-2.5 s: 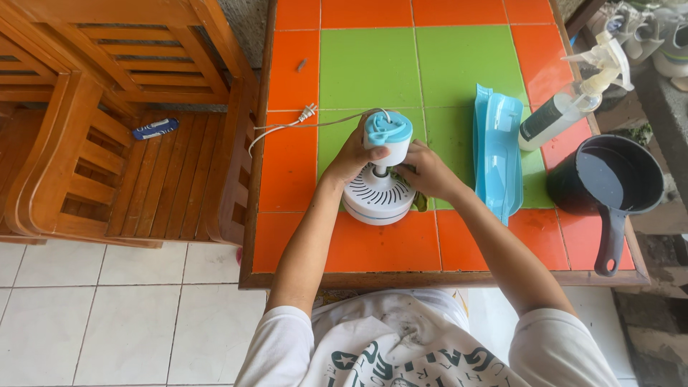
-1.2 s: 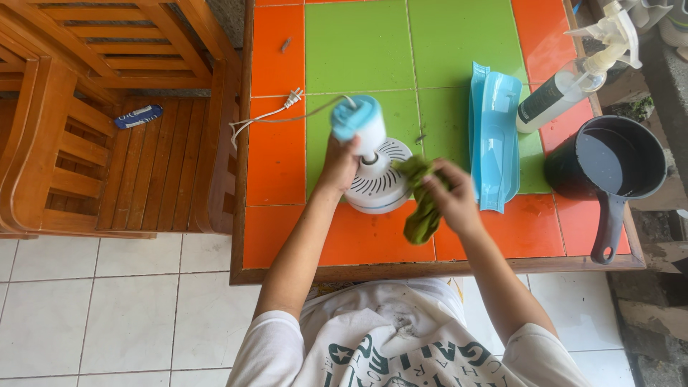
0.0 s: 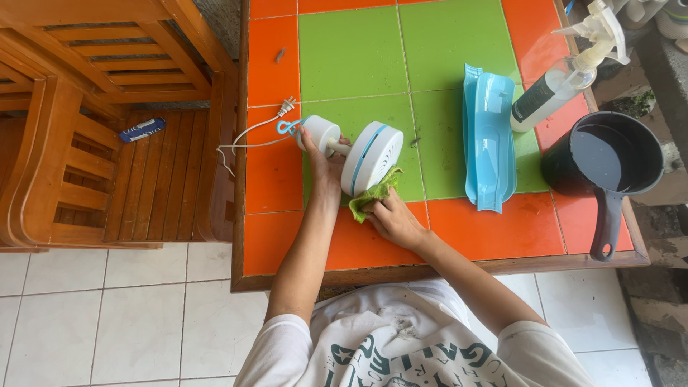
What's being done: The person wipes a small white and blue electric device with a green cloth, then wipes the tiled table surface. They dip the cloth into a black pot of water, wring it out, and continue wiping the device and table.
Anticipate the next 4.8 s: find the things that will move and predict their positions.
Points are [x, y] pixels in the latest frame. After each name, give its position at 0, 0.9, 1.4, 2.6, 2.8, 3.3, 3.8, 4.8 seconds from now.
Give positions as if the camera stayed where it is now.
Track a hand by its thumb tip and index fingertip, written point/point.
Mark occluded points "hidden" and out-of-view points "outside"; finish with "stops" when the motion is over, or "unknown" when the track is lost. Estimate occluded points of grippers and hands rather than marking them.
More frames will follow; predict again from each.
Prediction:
green cloth: [372, 195] [393, 142] [374, 181] [398, 166] [390, 172] [392, 170] [388, 180] [391, 161]
left hand: [298, 129]/[331, 134] [295, 133]/[333, 137] [289, 132]/[319, 135] [370, 148]/[360, 126] [367, 143]/[354, 123] [365, 141]/[359, 124] [364, 139]/[358, 125] [364, 135]/[363, 121]
right hand: [368, 217]/[366, 207] [389, 153]/[394, 149] [372, 200]/[372, 196] [403, 127]/[403, 122] [391, 139]/[391, 135] [392, 133]/[390, 129] [382, 158]/[382, 151] [399, 121]/[397, 119]

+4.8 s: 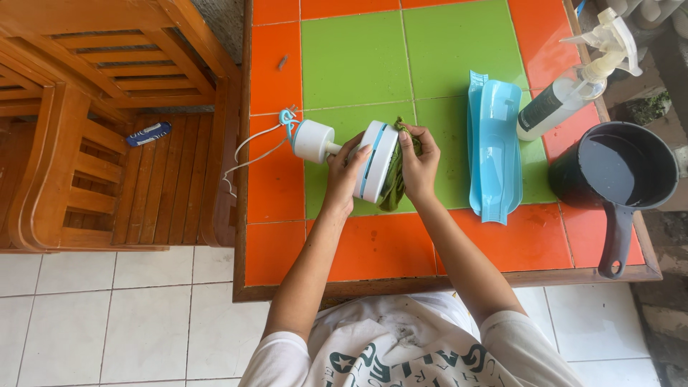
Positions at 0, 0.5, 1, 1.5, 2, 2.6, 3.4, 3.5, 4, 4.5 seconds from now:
white and blue electric fan motor: [359, 157] [352, 156] [352, 154] [354, 154] [354, 152] [350, 154] [353, 151] [354, 152] [308, 126] [278, 98]
green cloth: [394, 174] [385, 188] [385, 181] [386, 181] [384, 181] [385, 171] [367, 171] [369, 176] [395, 185] [300, 187]
left hand: [367, 148]/[366, 133] [349, 142]/[355, 134] [352, 140]/[358, 133] [350, 139]/[357, 132] [349, 137]/[356, 131] [349, 137]/[356, 128] [321, 138]/[348, 122] [317, 137]/[341, 121] [253, 130]/[282, 101] [215, 103]/[249, 77]
right hand: [402, 134]/[401, 132] [382, 155]/[383, 150] [382, 141]/[385, 138] [379, 149]/[380, 144] [373, 154]/[375, 148] [389, 127]/[383, 118] [357, 193]/[341, 183] [363, 199]/[346, 193] [389, 157]/[387, 147] [304, 233]/[289, 209]

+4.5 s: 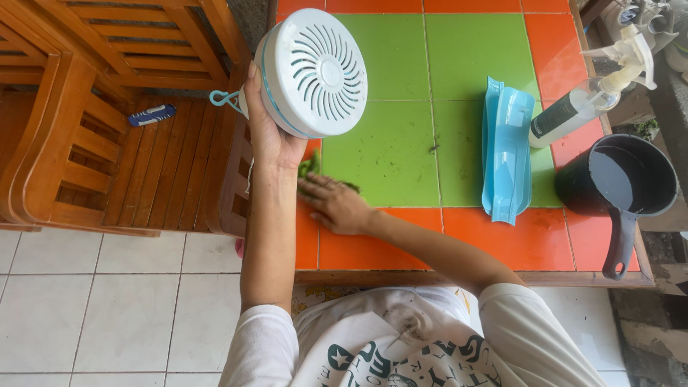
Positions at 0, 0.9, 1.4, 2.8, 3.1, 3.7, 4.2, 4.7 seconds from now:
white and blue electric fan motor: [308, 75] [306, 75] [317, 65] [342, 102] [343, 113] [348, 122] [348, 126] [339, 133]
green cloth: [312, 172] [399, 85] [373, 124] [462, 92] [438, 116] [456, 116] [416, 142] [421, 143]
left hand: [248, 71]/[280, 52] [258, 66]/[289, 57] [269, 50]/[296, 45] [315, 81]/[327, 81] [316, 94]/[330, 91] [324, 103]/[332, 100] [323, 107]/[336, 104] [312, 115]/[328, 109]
right hand: [312, 218]/[299, 194] [397, 106]/[393, 91] [329, 119]/[326, 109] [447, 109]/[456, 91] [430, 143]/[426, 121] [450, 135]/[455, 113] [411, 177]/[404, 151] [428, 155]/[429, 128]

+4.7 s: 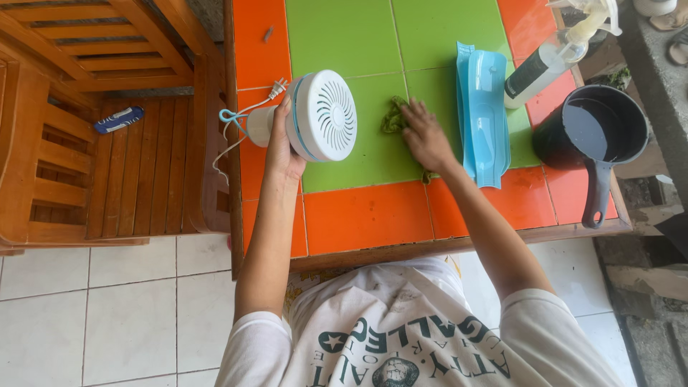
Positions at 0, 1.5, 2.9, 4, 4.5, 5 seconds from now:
white and blue electric fan motor: [314, 117] [293, 127] [315, 107] [411, 111] [496, 62] [496, 62]
green cloth: [397, 118] [311, 181] [356, 110] [449, 148] [486, 136] [528, 130]
left hand: [283, 102]/[300, 95] [250, 113]/[271, 104] [276, 95]/[293, 89] [367, 90]/[369, 95] [436, 156]/[433, 137] [472, 120]/[447, 96]
right hand: [405, 129]/[402, 103] [306, 186]/[311, 169] [326, 146]/[333, 111] [463, 138]/[446, 128] [510, 121]/[491, 106] [552, 127]/[538, 112]

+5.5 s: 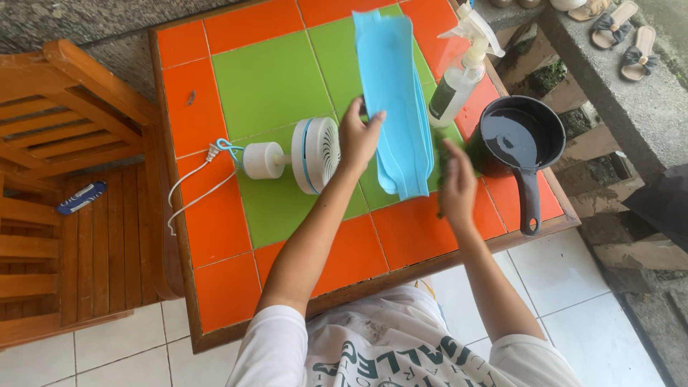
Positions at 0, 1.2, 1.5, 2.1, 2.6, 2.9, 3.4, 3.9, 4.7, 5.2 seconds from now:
green cloth: [443, 177] [428, 146] [412, 167] [409, 87] [407, 34] [398, 66] [414, 165] [408, 105] [525, 129] hidden
stack of light blue plastic fan blades: [393, 105] [330, 76] [325, 77] [320, 75] [321, 64] [323, 58] [376, 140] [373, 159] [380, 144] [380, 144]
left hand: [381, 113]/[372, 97] [319, 83]/[306, 64] [314, 85]/[301, 66] [309, 83]/[297, 66] [311, 76]/[299, 57] [317, 77]/[301, 57] [363, 141]/[352, 120] [359, 162]/[339, 130] [499, 148]/[509, 136] [492, 149]/[492, 151]
right hand: [451, 159]/[444, 143] [427, 162]/[431, 137] [401, 193]/[407, 165] [335, 75]/[333, 53] [387, 47]/[404, 28] [382, 86]/[397, 64] [415, 187]/[411, 163] [421, 95]/[411, 81] [534, 105]/[522, 104] [513, 140]/[503, 123]

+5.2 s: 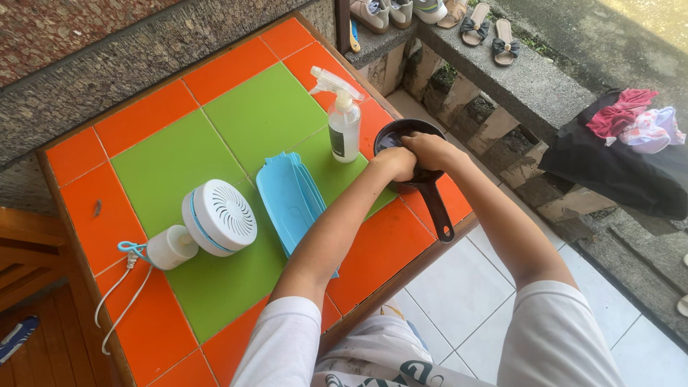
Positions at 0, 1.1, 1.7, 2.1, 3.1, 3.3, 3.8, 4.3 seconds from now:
green cloth: hidden [416, 159] [409, 150] [419, 130] [422, 146] [432, 128] [413, 151] hidden
left hand: [403, 171]/[404, 172] [398, 158]/[402, 157] [415, 131]/[406, 128] [427, 91]/[417, 89] [419, 151]/[412, 149] [415, 143]/[409, 137] [406, 145]/[405, 127] [393, 168]/[397, 166]
right hand: [416, 158]/[403, 146] [427, 158]/[419, 156] [420, 143]/[416, 129] [449, 97]/[439, 89] [434, 126]/[432, 125] [472, 83]/[467, 82] [421, 145]/[419, 134] [415, 161]/[406, 154]

